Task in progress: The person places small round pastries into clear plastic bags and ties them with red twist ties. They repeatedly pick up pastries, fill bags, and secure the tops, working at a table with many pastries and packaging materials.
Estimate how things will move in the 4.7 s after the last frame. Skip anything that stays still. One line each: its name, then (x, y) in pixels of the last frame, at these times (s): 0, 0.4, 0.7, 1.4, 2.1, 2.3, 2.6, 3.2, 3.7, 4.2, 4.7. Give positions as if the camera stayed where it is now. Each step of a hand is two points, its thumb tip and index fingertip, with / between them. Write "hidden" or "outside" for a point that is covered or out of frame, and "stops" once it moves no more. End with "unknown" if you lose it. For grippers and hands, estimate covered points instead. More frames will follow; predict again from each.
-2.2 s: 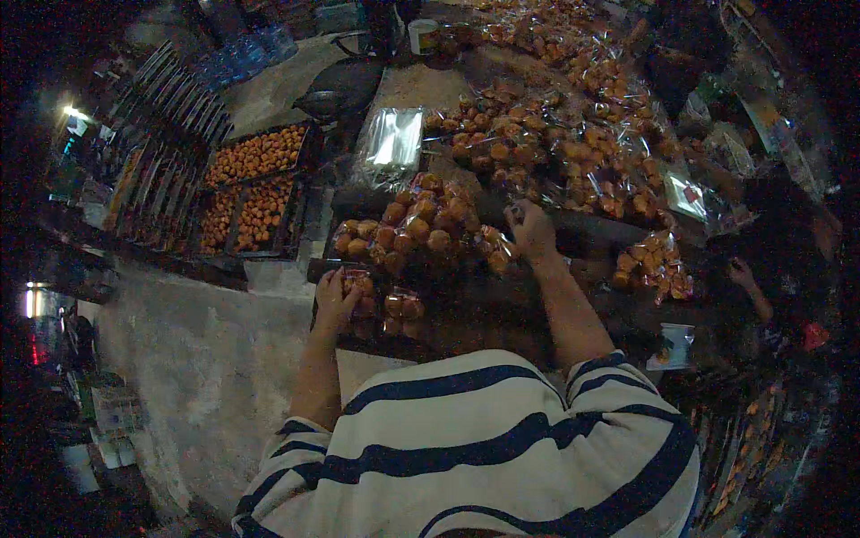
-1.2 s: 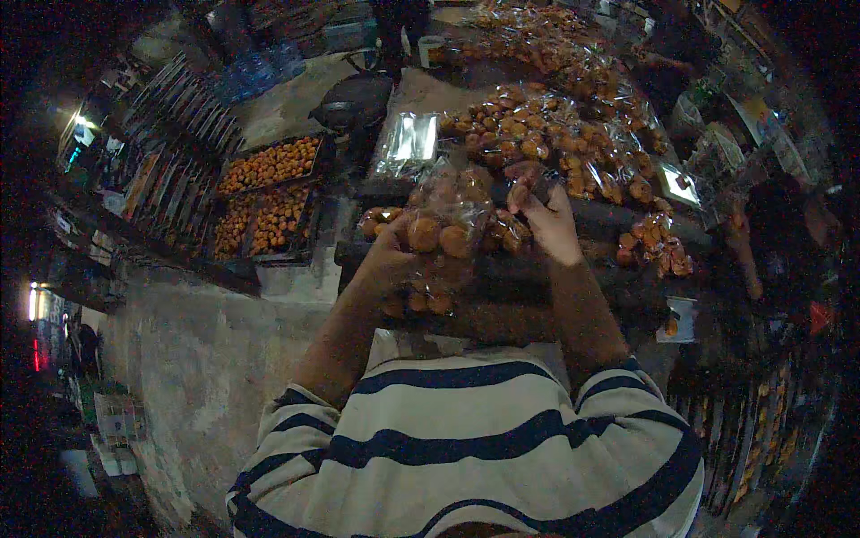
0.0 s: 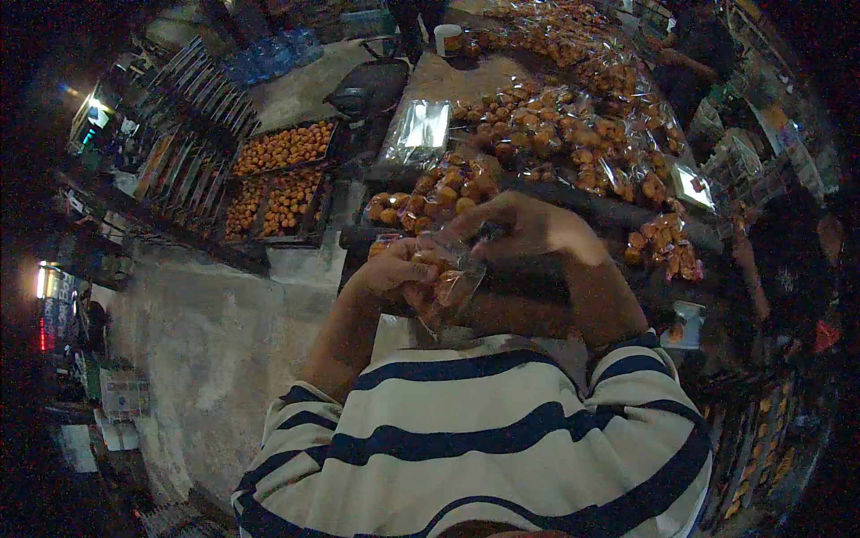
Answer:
small metal stapler: (492, 233) (507, 226) (531, 179) (480, 203) (414, 286) (431, 278) (452, 267) (487, 251) (578, 248) (509, 250) (463, 249)
clear bag of pastries: (443, 280) (423, 286) (428, 237) (441, 207) (378, 292) (365, 316) (381, 320) (460, 270) (486, 259) (474, 281) (433, 299)
left hand: (431, 277)/(449, 264) (407, 294)/(420, 275) (430, 258)/(427, 245) (424, 213)/(431, 197) (350, 284)/(384, 277) (330, 290)/(282, 253) (373, 314)/(373, 275) (465, 247)/(452, 216) (477, 231)/(476, 235) (472, 254)/(472, 241) (437, 280)/(434, 270)
right hand: (477, 253)/(466, 241) (490, 250)/(482, 233) (497, 188)/(497, 176) (453, 206)/(456, 211) (382, 284)/(381, 272) (371, 311)/(362, 305) (367, 307)/(359, 289) (479, 259)/(483, 246) (580, 250)/(581, 243) (491, 260)/(490, 249) (439, 252)/(453, 255)

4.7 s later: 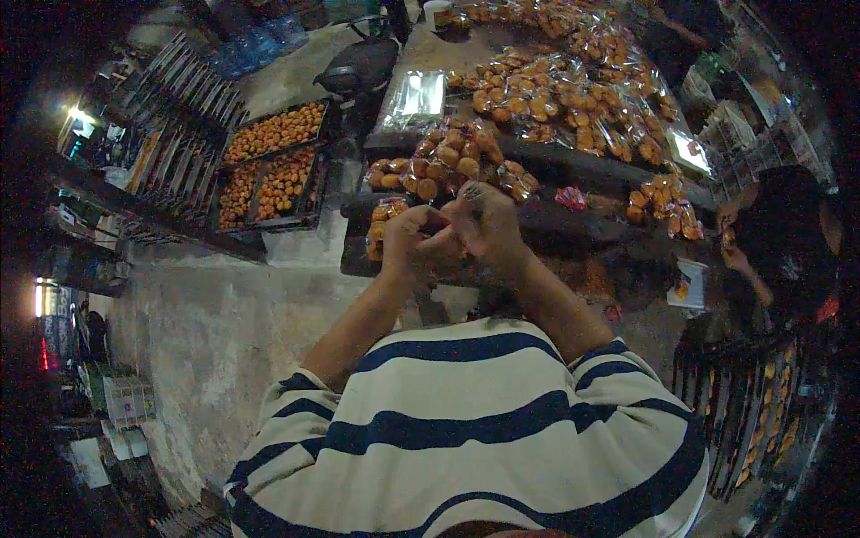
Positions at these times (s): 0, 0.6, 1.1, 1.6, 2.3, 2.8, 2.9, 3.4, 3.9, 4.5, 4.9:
small metal stapler: (473, 198) (537, 151) (536, 126) (526, 175) (540, 147) (526, 156) (504, 160) (480, 211) (418, 258) (464, 210) (505, 191)
clear bag of pastries: (443, 253) (403, 198) hidden hidden hidden hidden hidden hidden hidden hidden hidden
clear bag of pastries: hidden (540, 137) (512, 111) (476, 154) (482, 148) (459, 166) (446, 186) (418, 242) (378, 271) (430, 241) (486, 206)
left hand: (446, 235)/(442, 225) (408, 213)/(391, 193) (445, 166)/(423, 132) (466, 187)/(435, 144) (473, 149)/(469, 141) (463, 191)/(451, 159) (439, 185)/(433, 162) (404, 244)/(396, 218) (371, 254)/(378, 215) (427, 218)/(424, 203) (484, 179)/(470, 147)
right hand: (449, 201)/(462, 206) (536, 154)/(542, 148) (515, 131)/(507, 118) (493, 181)/(486, 158) (510, 143)/(507, 141) (492, 152)/(495, 142) (473, 171)/(475, 161) (435, 207)/(445, 193) (389, 263)/(393, 241) (435, 215)/(444, 198) (503, 199)/(501, 187)

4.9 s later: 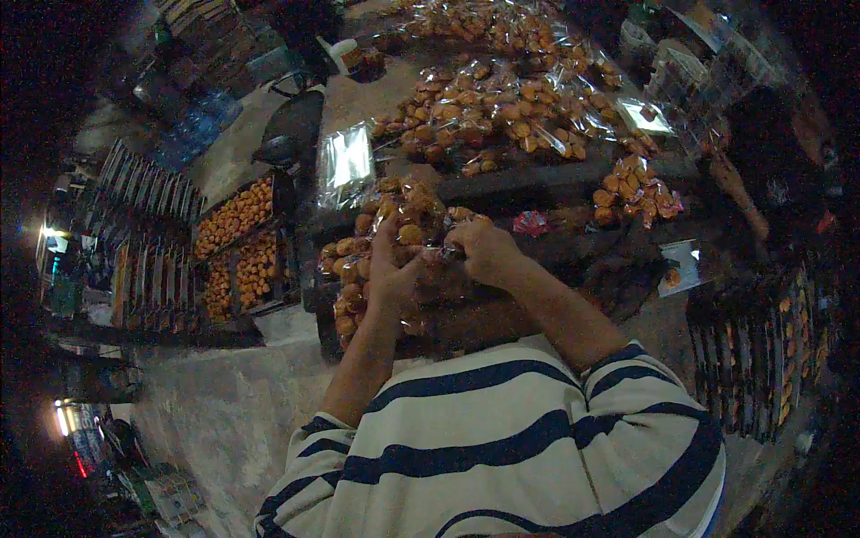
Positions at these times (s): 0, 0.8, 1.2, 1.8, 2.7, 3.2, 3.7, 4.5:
small metal stapler: (453, 252) (490, 222) (457, 236) (450, 224) (437, 258) (453, 260) (456, 213) (413, 287)
clear bag of pastries: (437, 276) (440, 277) (426, 314) (398, 280) hidden hidden hidden hidden
clear bag of pastries: hidden hidden hidden hidden (421, 304) (397, 277) (407, 231) (361, 318)
left hand: (425, 250)/(403, 217) (431, 258)/(428, 247) (418, 302)/(411, 290) (381, 259)/(381, 251) (437, 318)/(422, 264) (397, 293)/(384, 256) (413, 217)/(380, 198) (337, 313)/(343, 294)
right hand: (453, 261)/(448, 248) (474, 239)/(467, 228) (417, 262)/(423, 259) (421, 238)/(439, 227) (428, 284)/(440, 260) (418, 287)/(413, 255) (427, 214)/(422, 207) (373, 311)/(367, 291)

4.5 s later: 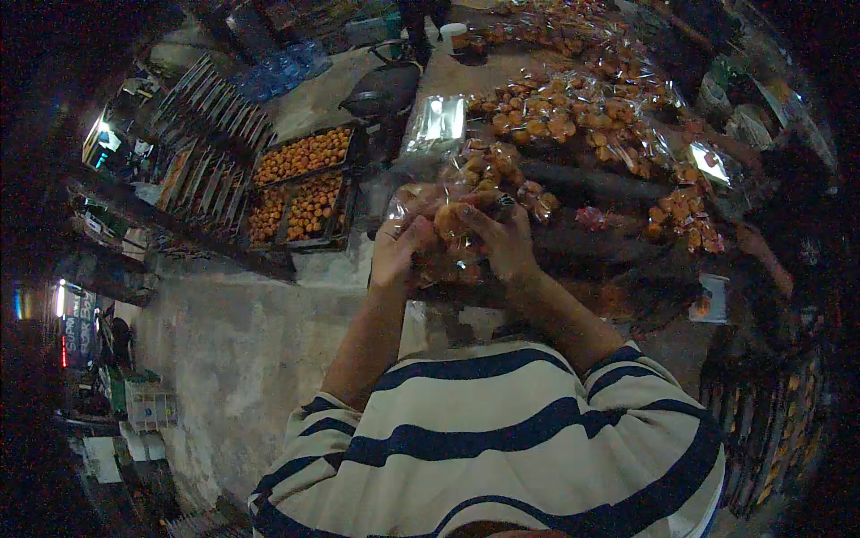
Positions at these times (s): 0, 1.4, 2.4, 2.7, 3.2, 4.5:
small metal stapler: (503, 206) (516, 202) (493, 228) (535, 219) (586, 212) (545, 155)
clear bag of pastries: (443, 226) (474, 214) (471, 267) (518, 237) (527, 233) (484, 196)
left hand: (421, 218)/(430, 206) (467, 194)/(476, 184) (457, 237)/(452, 230) (517, 227)/(513, 202) (517, 209)/(517, 207) (468, 172)/(470, 166)
right hand: (463, 214)/(459, 201) (487, 196)/(497, 173) (467, 236)/(474, 232) (526, 225)/(531, 218) (581, 213)/(586, 208) (528, 157)/(535, 157)

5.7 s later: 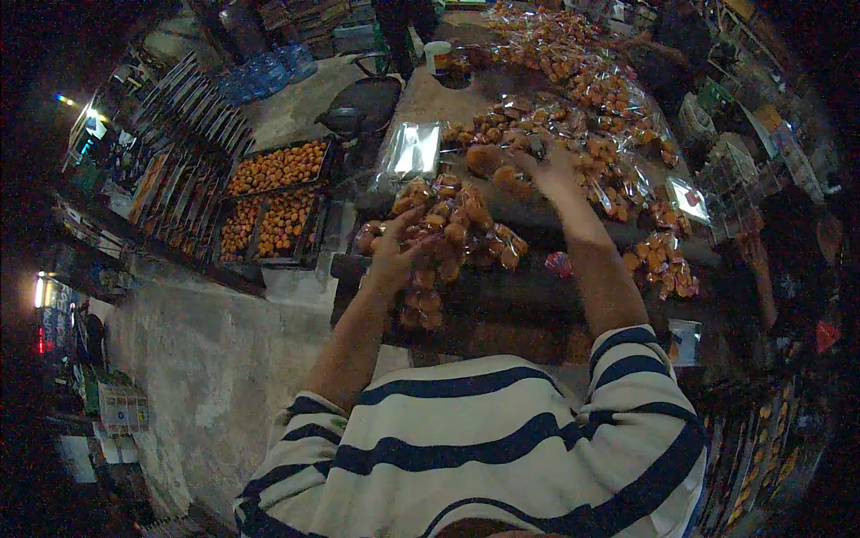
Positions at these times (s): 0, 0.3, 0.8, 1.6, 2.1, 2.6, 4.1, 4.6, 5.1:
small metal stapler: (537, 148) (511, 219) (496, 180) (508, 165) (546, 231) (527, 236) (512, 226) (501, 225) (479, 251)
clear bag of pastries: (500, 171) (447, 255) (382, 242) (425, 247) (452, 235) (426, 189) (453, 238) (449, 253) (430, 247)
left hand: (434, 240)/(426, 210) (451, 279)/(443, 257) (382, 263)/(377, 235) (409, 276)/(421, 228) (437, 268)/(443, 216) (421, 225)/(416, 174) (453, 255)/(452, 222) (455, 275)/(452, 234) (437, 258)/(435, 224)
right hand: (514, 152)/(524, 142) (489, 240)/(485, 236) (492, 181)/(500, 175) (478, 172)/(477, 153) (510, 241)/(506, 214) (501, 241)/(502, 226) (474, 227)/(478, 212) (467, 216)/(465, 214) (450, 262)/(455, 229)

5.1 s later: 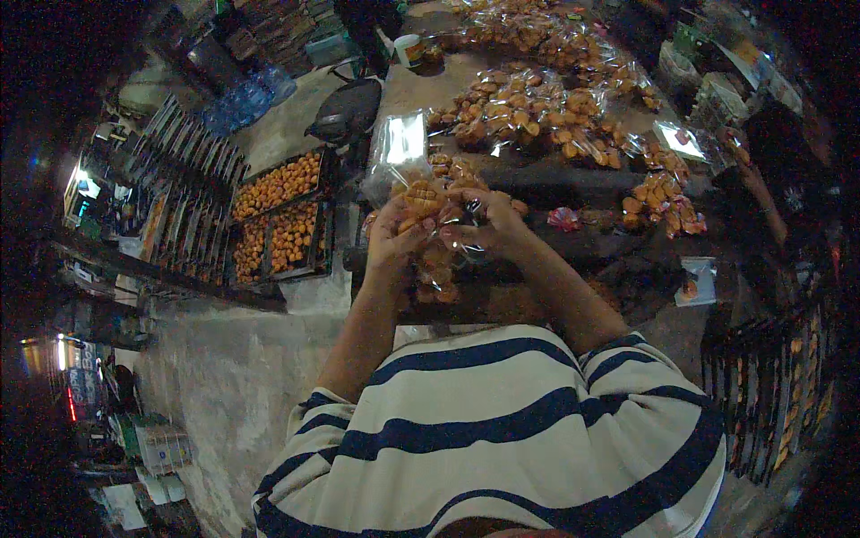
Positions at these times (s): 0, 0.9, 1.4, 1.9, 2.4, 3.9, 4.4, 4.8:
small metal stapler: (474, 211) (486, 201) (491, 181) (516, 162) (479, 180) (498, 194) (478, 231) (475, 230)
clear bag of pastries: (427, 215) (435, 232) (448, 217) (480, 194) (413, 214) (441, 210) (442, 252) (442, 285)
left hand: (434, 221)/(428, 193) (445, 234)/(424, 181) (442, 259)/(428, 207) (392, 223)/(372, 198) (414, 239)/(388, 188) (414, 200)/(419, 191) (410, 208)/(400, 179) (428, 260)/(428, 246)
right hand: (449, 227)/(449, 196) (452, 208)/(446, 199) (460, 191)/(458, 184) (502, 167)/(508, 157) (455, 187)/(452, 183) (466, 202)/(459, 189) (445, 240)/(438, 237) (441, 246)/(444, 230)

